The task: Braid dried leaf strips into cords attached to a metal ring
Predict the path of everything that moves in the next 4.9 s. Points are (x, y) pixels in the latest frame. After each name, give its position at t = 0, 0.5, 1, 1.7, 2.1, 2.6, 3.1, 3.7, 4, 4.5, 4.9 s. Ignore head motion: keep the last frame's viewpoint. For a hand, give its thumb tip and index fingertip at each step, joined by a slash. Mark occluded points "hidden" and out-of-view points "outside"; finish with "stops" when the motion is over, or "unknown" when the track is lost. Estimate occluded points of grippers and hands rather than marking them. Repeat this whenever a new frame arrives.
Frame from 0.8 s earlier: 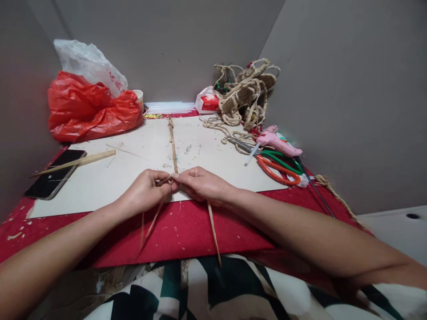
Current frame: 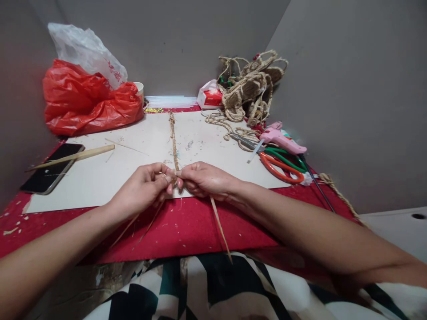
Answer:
left hand: (177, 175)/(175, 180) (182, 180)/(173, 185) (182, 181)/(174, 178) (175, 177)/(175, 176) (176, 181)/(167, 187) (173, 193)/(173, 196) (175, 199)/(177, 200) (182, 183)/(181, 186) (185, 183)/(181, 188) (175, 178)/(174, 188) (178, 176)/(176, 187)
right hand: (177, 176)/(181, 187) (180, 177)/(182, 185) (179, 171)/(181, 184) (176, 176)/(183, 185) (178, 177)/(182, 188) (179, 178)/(194, 185) (175, 182)/(188, 186) (174, 180)/(184, 188) stops

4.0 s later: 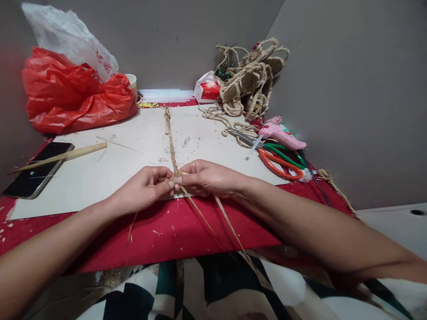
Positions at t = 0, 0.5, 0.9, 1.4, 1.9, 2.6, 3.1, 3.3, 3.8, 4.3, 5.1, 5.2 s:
left hand: (181, 185)/(177, 189) (171, 179)/(170, 189) (174, 177)/(172, 188) (181, 178)/(173, 189) (178, 180)/(176, 190) (179, 180)/(171, 187) (177, 184)/(174, 192) (171, 183)/(166, 195) (169, 229)/(171, 225) (184, 179)/(175, 192) (186, 179)/(183, 189) (185, 180)/(182, 191)
right hand: (172, 181)/(181, 192) (171, 180)/(181, 189) (174, 182)/(181, 190) (180, 182)/(182, 188) (186, 185)/(190, 197) (185, 188)/(190, 193) (166, 178)/(183, 193) (170, 175)/(177, 190) (174, 186)/(176, 192) (178, 185)/(182, 192) (205, 187)/(206, 196) (200, 170)/(197, 172)

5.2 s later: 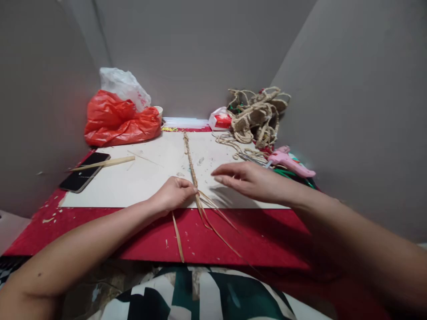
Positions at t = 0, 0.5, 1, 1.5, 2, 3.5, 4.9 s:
braided leaf cord: (191, 166) (177, 147) (187, 171) (192, 166) (194, 166) (192, 166) (191, 163)
wide dried leaf strip: (105, 163) (100, 168) (141, 126) (226, 236) (210, 244) hidden (109, 172)
left hand: (201, 189)/(198, 199) (195, 192)/(200, 186) (196, 192)/(197, 198) (200, 192)/(197, 200) (202, 186)/(199, 195) (199, 186)/(196, 194) (200, 185)/(194, 197)
right hand: (215, 181)/(212, 184) (124, 167)/(121, 163) (152, 137)/(150, 147) (202, 207)/(207, 203) (196, 206)/(206, 214) unknown

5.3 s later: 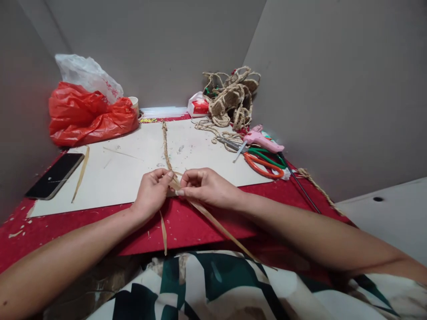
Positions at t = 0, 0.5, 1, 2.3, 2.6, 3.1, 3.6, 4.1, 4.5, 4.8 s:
narrow dried leaf strip: (210, 218) (187, 221) (183, 224) (188, 222) (216, 202) (211, 181) (207, 166) (199, 129) (204, 92) (208, 167)
thin leaf sliver: hidden hidden hidden hidden hidden hidden hidden hidden (199, 122) (192, 136)
right hand: (177, 197)/(186, 193) (172, 201)/(184, 201) (170, 198)/(175, 203) (177, 190)/(183, 198) (222, 145)/(222, 156) (273, 120)/(263, 134) (199, 155)/(206, 162) (192, 120)/(197, 118) (202, 86)/(208, 83) (189, 165)/(196, 171)

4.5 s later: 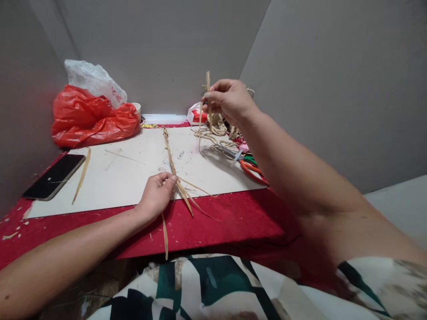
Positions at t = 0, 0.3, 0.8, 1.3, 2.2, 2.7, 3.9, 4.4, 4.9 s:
narrow dried leaf strip: (208, 102) (211, 170) (197, 184) (193, 186) hidden hidden hidden hidden hidden
thin leaf sliver: (200, 129) (194, 141) stops
left hand: (179, 176)/(177, 185) (179, 175)/(179, 183) (181, 174)/(180, 183) (183, 176)/(177, 187) (183, 181)/(183, 190) (183, 181)/(184, 190) (181, 180)/(176, 179) (179, 179)/(179, 183) (180, 190)/(183, 185)
right hand: (206, 97)/(212, 95) (194, 169)/(200, 174) (194, 181)/(195, 188) (190, 184)/(187, 174) (187, 181)/(195, 189) (185, 184)/(183, 195) (173, 180)/(182, 191) (176, 182)/(184, 191) (176, 184)/(190, 192)

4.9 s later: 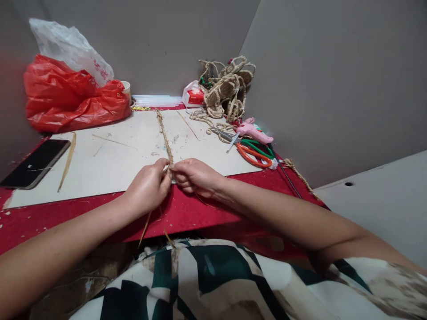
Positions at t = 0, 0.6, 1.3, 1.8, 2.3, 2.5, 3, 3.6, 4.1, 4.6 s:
left hand: (173, 175)/(176, 170) (173, 163)/(175, 166) (180, 164)/(174, 174) (183, 168)/(176, 178) (185, 171)/(174, 179) (182, 170)/(172, 178) (178, 172)/(178, 182) (165, 183)/(166, 181) (172, 167)/(173, 169) (185, 170)/(181, 182)
right hand: (169, 169)/(183, 176) (171, 168)/(174, 175) (180, 171)/(185, 179) (185, 170)/(188, 179) (177, 192)/(180, 198) (178, 191)/(191, 200) (169, 172)/(182, 183) (170, 173)/(185, 180) (177, 172)/(177, 177) (182, 175)/(182, 185)

